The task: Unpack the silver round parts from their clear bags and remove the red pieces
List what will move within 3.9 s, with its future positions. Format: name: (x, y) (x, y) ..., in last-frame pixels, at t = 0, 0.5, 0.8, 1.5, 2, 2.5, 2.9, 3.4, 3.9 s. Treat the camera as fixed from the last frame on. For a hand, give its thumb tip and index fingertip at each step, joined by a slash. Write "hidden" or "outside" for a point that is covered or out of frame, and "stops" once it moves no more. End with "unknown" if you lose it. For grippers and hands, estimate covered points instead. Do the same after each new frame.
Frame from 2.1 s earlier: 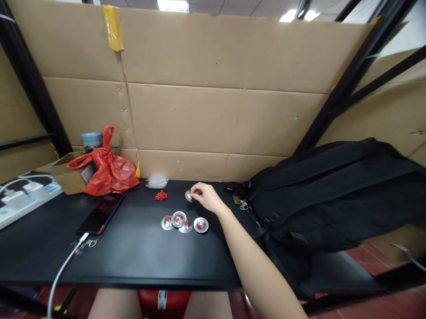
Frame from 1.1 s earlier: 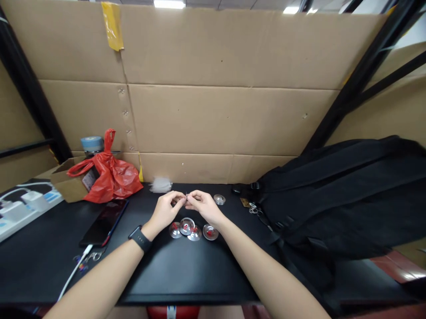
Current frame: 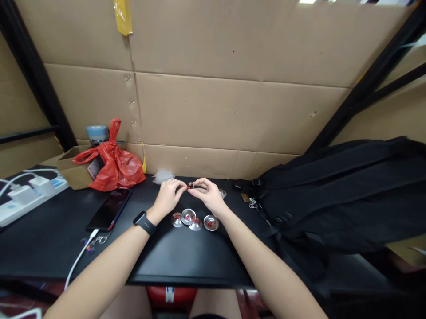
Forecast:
silver round disc: (191, 186) (220, 192) (220, 192) (220, 193) (220, 193) hidden hidden hidden hidden
silver round disc: hidden hidden hidden (188, 202) (186, 194) (219, 190) (219, 193) stops
silver round disc: (188, 216) (188, 216) (188, 216) (188, 216) (188, 216) (188, 216) (188, 216) (188, 216) (190, 203)
small red piece: (188, 188) (183, 193) (181, 195) (175, 201) (175, 201) (175, 201) (176, 201) hidden hidden
small red piece: (188, 218) (188, 218) (188, 218) (188, 218) (188, 218) (188, 218) (188, 218) (188, 217) (189, 204)
left hand: (185, 187)/(186, 189) (170, 187)/(171, 188) (171, 189)/(172, 190) (170, 185)/(174, 186) (185, 196)/(185, 197) (165, 196)/(166, 196) (174, 199)/(172, 200) (165, 204)/(166, 207) (171, 196)/(171, 196)
right hand: (191, 191)/(195, 185) (218, 195)/(220, 191) (218, 196)/(218, 191) (189, 202)/(188, 204) (185, 197)/(188, 195) (218, 192)/(219, 187) (218, 196)/(219, 191) (189, 218)/(187, 211) (187, 211)/(182, 199)

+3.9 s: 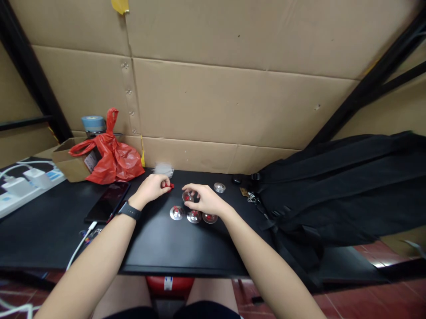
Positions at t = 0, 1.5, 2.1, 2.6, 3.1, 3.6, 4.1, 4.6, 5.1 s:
silver round disc: (189, 197) (218, 185) (219, 187) (219, 187) (219, 188) (219, 188) hidden hidden hidden
silver round disc: (176, 213) (176, 213) (176, 213) (177, 197) (191, 180) (185, 185) (217, 182) (219, 187) (219, 187)
silver round disc: (194, 216) (194, 216) (194, 216) (194, 216) (194, 216) (194, 216) (194, 216) (194, 216) (192, 206)
small red piece: (177, 209) (177, 209) (177, 209) (185, 194) (193, 179) (184, 189) hidden hidden hidden
small red piece: (194, 214) (194, 214) (194, 214) (194, 214) (194, 214) (194, 214) (194, 214) (194, 214) (191, 203)
left hand: (170, 189)/(170, 189) (163, 188)/(164, 187) (168, 200)/(174, 197) (180, 195)/(180, 193) (180, 187)/(184, 185) (182, 188)/(183, 190) (164, 186)/(163, 189) (174, 194)/(173, 194) (196, 203)/(197, 203)
right hand: (186, 204)/(181, 192) (218, 187)/(219, 182) (218, 188)/(217, 185) (194, 196)/(196, 190) (188, 186)/(195, 184) (186, 192)/(192, 180) (215, 184)/(215, 177) (217, 188)/(217, 186) (198, 206)/(191, 188)

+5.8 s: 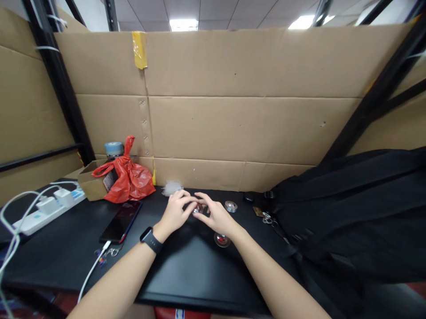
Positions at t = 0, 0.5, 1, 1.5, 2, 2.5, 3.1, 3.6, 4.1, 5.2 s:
silver round disc: (198, 209) (201, 205) (218, 196) (227, 203) (229, 204) hidden hidden hidden hidden hidden
silver round disc: (222, 239) (222, 239) (222, 239) (222, 239) (226, 238) (205, 220) (213, 201) (230, 204) (227, 204) (216, 203)
small red piece: (197, 206) (198, 202) (178, 201) hidden hidden hidden hidden hidden hidden hidden
small red piece: (221, 240) (221, 240) (221, 240) (221, 240) (223, 239) (209, 220) (189, 202) hidden hidden hidden
left hand: (194, 203)/(198, 203) (196, 205)/(196, 204) (178, 202)/(178, 203) (177, 203)/(178, 202) (224, 240)/(223, 241) (205, 220)/(205, 220) (187, 203)/(186, 203) (177, 203)/(176, 203) (176, 196)/(175, 198) (180, 199)/(180, 201)
right hand: (196, 215)/(194, 195) (197, 206)/(199, 193) (214, 199)/(216, 188) (227, 208)/(225, 203) (227, 202)/(225, 199) (215, 212)/(207, 202) (210, 210)/(210, 198) (227, 209)/(227, 203) (228, 212)/(225, 204) (217, 207)/(214, 203)

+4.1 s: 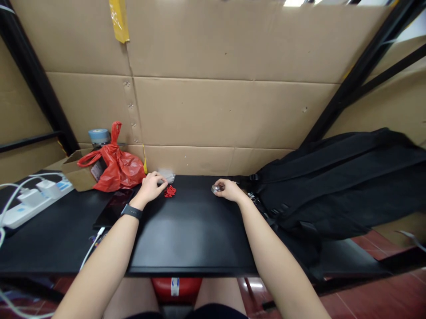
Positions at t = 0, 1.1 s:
silver round disc: (216, 188) (206, 188)
right hand: (217, 194)/(215, 188) (207, 191)/(204, 187)

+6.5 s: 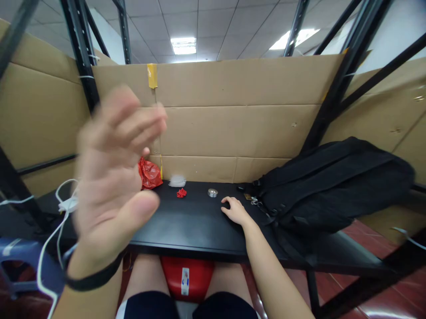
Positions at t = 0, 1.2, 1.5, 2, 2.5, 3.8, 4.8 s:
silver round disc: (212, 192) (204, 173) (202, 179) (197, 173) (185, 168) (197, 178) (196, 194)
small red piece: hidden hidden (185, 191) (191, 185) (194, 184) (196, 186) (201, 196)
left hand: (155, 199)/(126, 117) (183, 195)/(185, 192) (185, 194)/(186, 194) (192, 185)/(192, 187) (196, 185)/(193, 180) (197, 186)/(192, 179) (198, 203)/(202, 196)
right hand: (223, 208)/(222, 203) (211, 193)/(212, 188) (213, 193)/(212, 188) (210, 188)/(211, 181) (198, 188)/(199, 181) (199, 187)/(200, 188) (205, 194)/(204, 196)

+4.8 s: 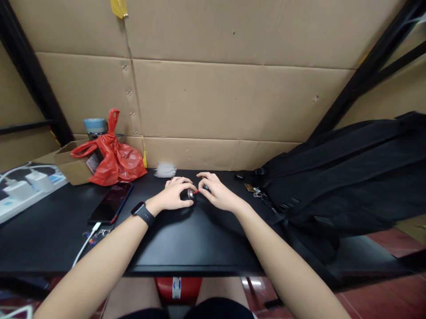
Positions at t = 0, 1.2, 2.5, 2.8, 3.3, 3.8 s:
silver round disc: hidden (208, 183) (208, 178) (199, 179) (191, 181) (193, 183)
silver round disc: (190, 194) (196, 203) stops
left hand: (192, 203)/(197, 192) (176, 191)/(179, 192) (183, 183)/(183, 182) (187, 183)/(187, 186) (189, 182)/(190, 184) (190, 182)/(191, 184)
right hand: (200, 191)/(199, 193) (208, 186)/(209, 183) (208, 180)/(211, 177) (198, 186)/(201, 178) (190, 191)/(193, 179) (194, 183)/(193, 188)

